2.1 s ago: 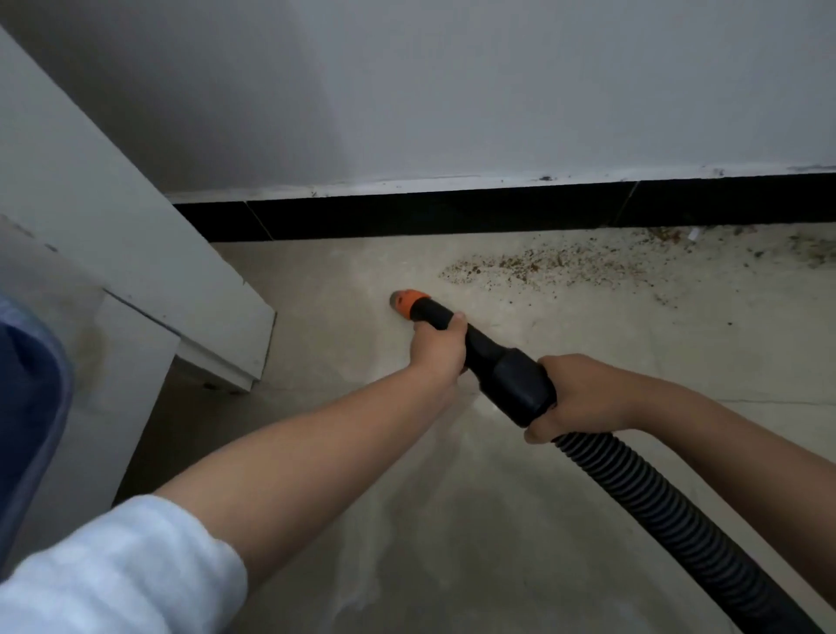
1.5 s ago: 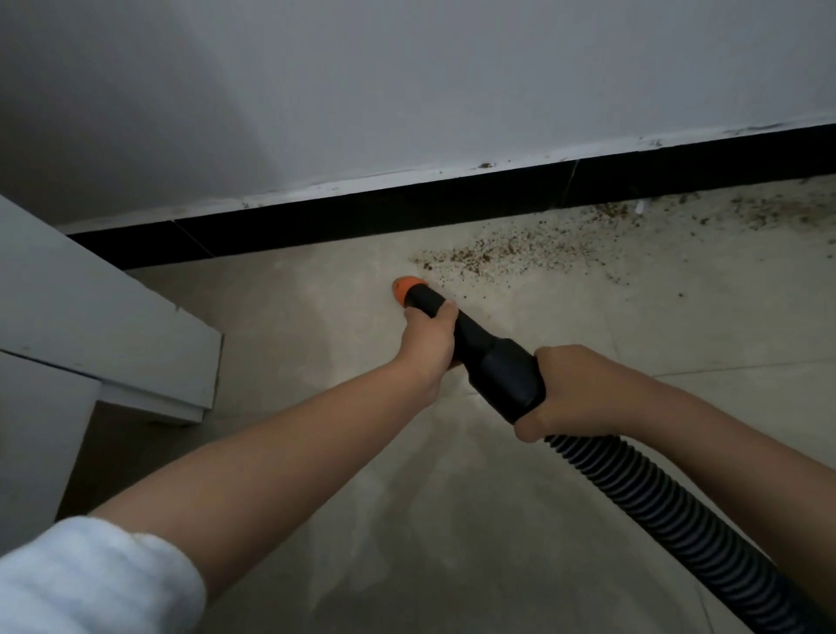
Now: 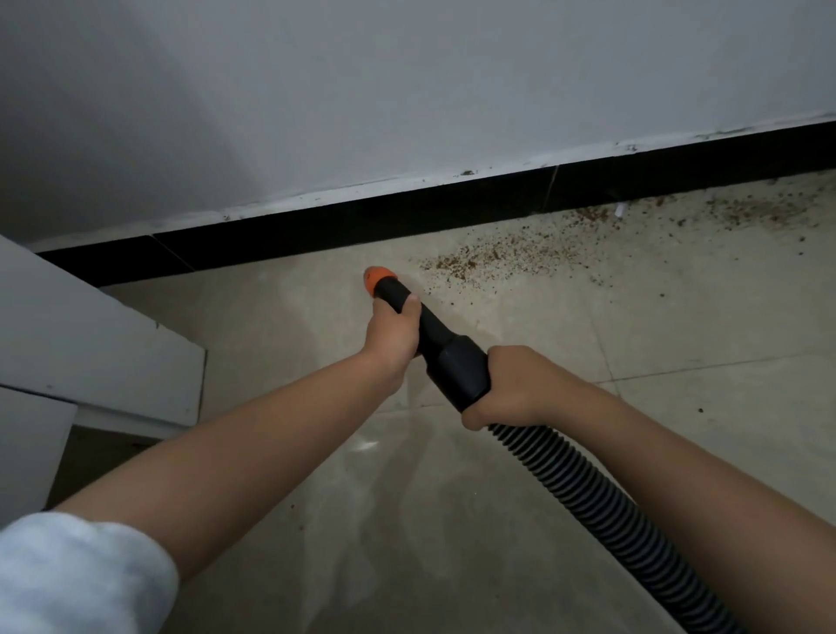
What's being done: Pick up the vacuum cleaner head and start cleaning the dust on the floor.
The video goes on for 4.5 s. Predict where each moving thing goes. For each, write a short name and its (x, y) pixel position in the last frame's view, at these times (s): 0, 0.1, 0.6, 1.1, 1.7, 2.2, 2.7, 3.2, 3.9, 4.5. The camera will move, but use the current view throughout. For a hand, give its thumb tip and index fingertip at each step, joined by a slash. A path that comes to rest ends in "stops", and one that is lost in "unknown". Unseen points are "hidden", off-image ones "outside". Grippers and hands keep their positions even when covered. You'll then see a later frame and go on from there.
black vacuum hose with orange-tipped nozzle: (458, 370) (466, 368) (603, 379) (532, 370) (547, 353) (507, 359) (536, 334) (477, 336) (521, 374) (446, 403)
left hand: (414, 296)/(398, 296) (420, 294)/(403, 294) (530, 299)/(487, 307) (482, 290)/(456, 293) (499, 271)/(468, 272) (453, 279)/(425, 282) (508, 251)/(477, 251) (446, 260)/(431, 258) (468, 297)/(432, 297) (378, 334)/(350, 334)
right hand: (462, 422)/(481, 389) (468, 421)/(487, 388) (624, 451)/(638, 416) (536, 425)/(554, 392) (545, 406)/(565, 380) (508, 409)/(524, 381) (524, 383)/(546, 365) (475, 382)/(492, 362) (524, 429)/(531, 395) (460, 457)/(466, 422)

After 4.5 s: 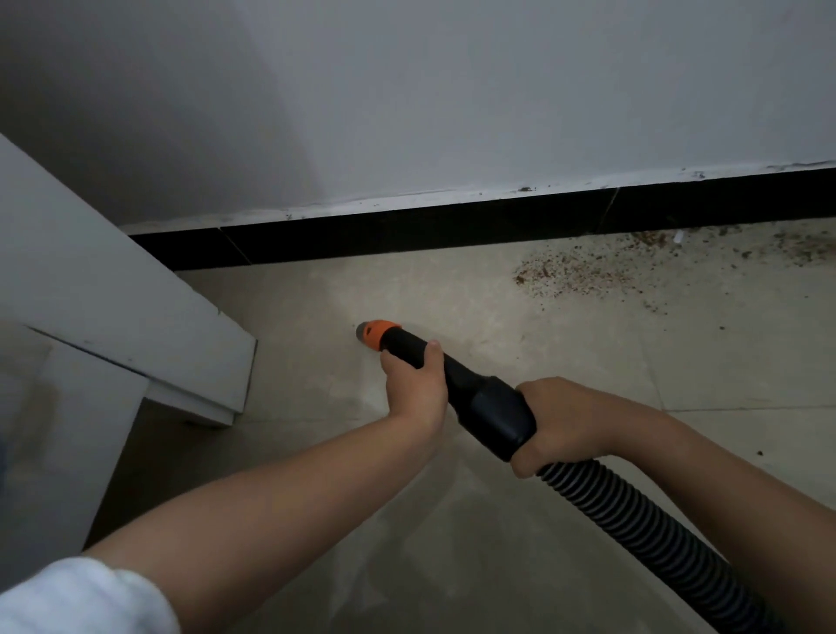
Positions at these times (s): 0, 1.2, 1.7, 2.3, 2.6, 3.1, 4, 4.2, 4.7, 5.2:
black vacuum hose with orange-tipped nozzle: (495, 414) (646, 397) (711, 431) (650, 416) (558, 400) (378, 366) (558, 421) (584, 436) (622, 450) (540, 398)
left hand: (431, 339)/(400, 337) (607, 301)/(570, 298) (648, 321)/(606, 305) (604, 318)/(558, 306) (512, 307)/(457, 287) (331, 299)/(310, 296) (496, 333)/(474, 335) (517, 345)/(490, 350) (543, 361)/(520, 363) (490, 309)/(476, 317)
right hand: (507, 471)/(516, 436) (645, 452)/(663, 420) (709, 493)/(747, 453) (647, 472)/(667, 435) (556, 450)/(561, 401) (380, 412)/(389, 372) (557, 487)/(564, 433) (587, 506)/(595, 446) (638, 513)/(645, 465) (539, 448)/(553, 404)

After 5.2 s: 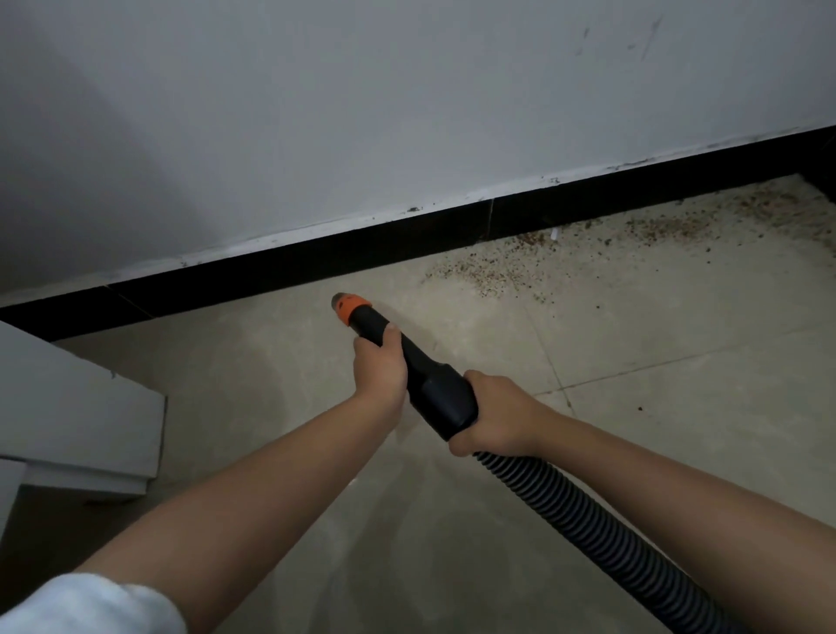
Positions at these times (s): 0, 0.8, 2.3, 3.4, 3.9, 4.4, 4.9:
black vacuum hose with orange-tipped nozzle: (443, 399) (433, 414) (481, 380) (494, 349) (567, 339) (619, 327) (660, 308)
left hand: (387, 325)/(380, 335) (374, 350)/(346, 357) (445, 303)/(418, 296) (457, 279)/(451, 286) (537, 265)/(527, 273) (599, 253)/(581, 258) (650, 251)/(625, 255)
right hand: (444, 445)/(453, 402) (441, 460)/(440, 420) (477, 423)/(484, 383) (479, 385)/(501, 351) (548, 370)/(573, 345) (597, 354)/(625, 335) (632, 342)/(648, 327)

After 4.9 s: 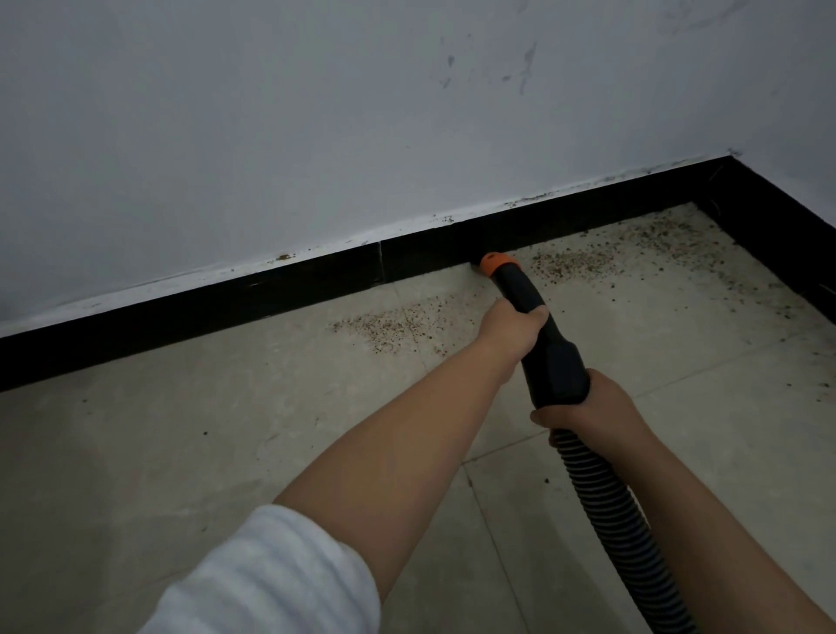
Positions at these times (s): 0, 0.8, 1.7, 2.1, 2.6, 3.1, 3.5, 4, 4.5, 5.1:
black vacuum hose with orange-tipped nozzle: (555, 373) (441, 407) (279, 469) (173, 472) (180, 500) (320, 514) (298, 500) (339, 521) (346, 473) (154, 472)
left hand: (541, 307)/(520, 306) (425, 341)/(409, 329) (226, 397)/(225, 405) (121, 394)/(122, 403) (117, 424)/(116, 430) (242, 420)/(236, 427) (216, 420)/(207, 432) (253, 436)/(236, 444) (282, 380)/(268, 386) (99, 395)/(116, 404)
right hand: (526, 418)/(544, 396) (419, 461)/(439, 429) (264, 546)/(269, 495) (153, 544)/(162, 495) (163, 576)/(169, 528) (310, 597)/(316, 542) (295, 580)/(300, 523) (344, 603)/(345, 542) (341, 547)/(352, 509) (136, 548)/(157, 491)

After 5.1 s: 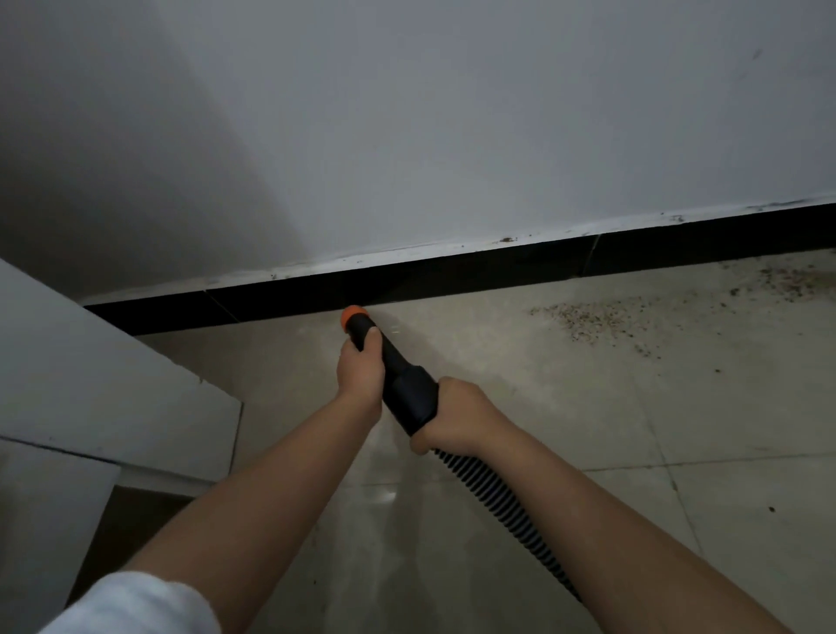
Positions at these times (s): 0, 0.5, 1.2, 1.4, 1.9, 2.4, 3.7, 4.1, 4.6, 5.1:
black vacuum hose with orange-tipped nozzle: (410, 396) (536, 467) (822, 525) (739, 526) (667, 521) outside (707, 445) (796, 451) outside (757, 409)
left hand: (375, 329)/(373, 339) (466, 383)/(435, 383) (685, 423)/(598, 428) (609, 438)/(552, 453) (535, 454)/(492, 469) (701, 422)/(622, 427) (656, 339)/(621, 331) (744, 338)/(693, 331) outside/(775, 319) (715, 324)/(661, 312)
right hand: (410, 447)/(422, 410) (545, 530)/(548, 485) outside/(818, 543) (832, 624)/(751, 545) (751, 610)/(691, 543) outside (706, 505)/(736, 472) (791, 515)/(820, 493) outside (757, 472)/(776, 450)

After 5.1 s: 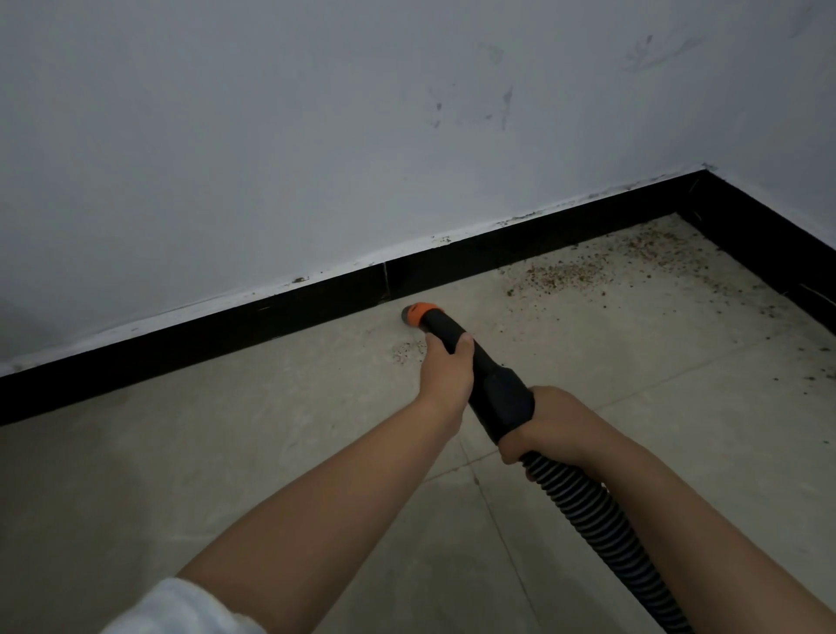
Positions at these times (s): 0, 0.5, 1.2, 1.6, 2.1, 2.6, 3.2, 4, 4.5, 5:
black vacuum hose with orange-tipped nozzle: (502, 401) (441, 423) (443, 463) (374, 446) (294, 518) (251, 472) (310, 489) (180, 502) (124, 488) (125, 502)
left hand: (466, 333)/(436, 327) (401, 356)/(382, 349) (391, 393)/(367, 383) (332, 383)/(313, 374) (233, 451)/(216, 441) (197, 414)/(184, 414) (239, 430)/(214, 431) (106, 458)/(102, 457) (62, 440)/(60, 447) (62, 454)/(58, 456)
right hand: (499, 460)/(510, 436) (441, 484)/(454, 457) (445, 532)/(452, 495) (377, 512)/(381, 479) (297, 585)/(303, 540) (241, 545)/(254, 508) (312, 561)/(320, 518) (179, 567)/(188, 532) (107, 559)/(127, 526) (118, 572)/(130, 540)

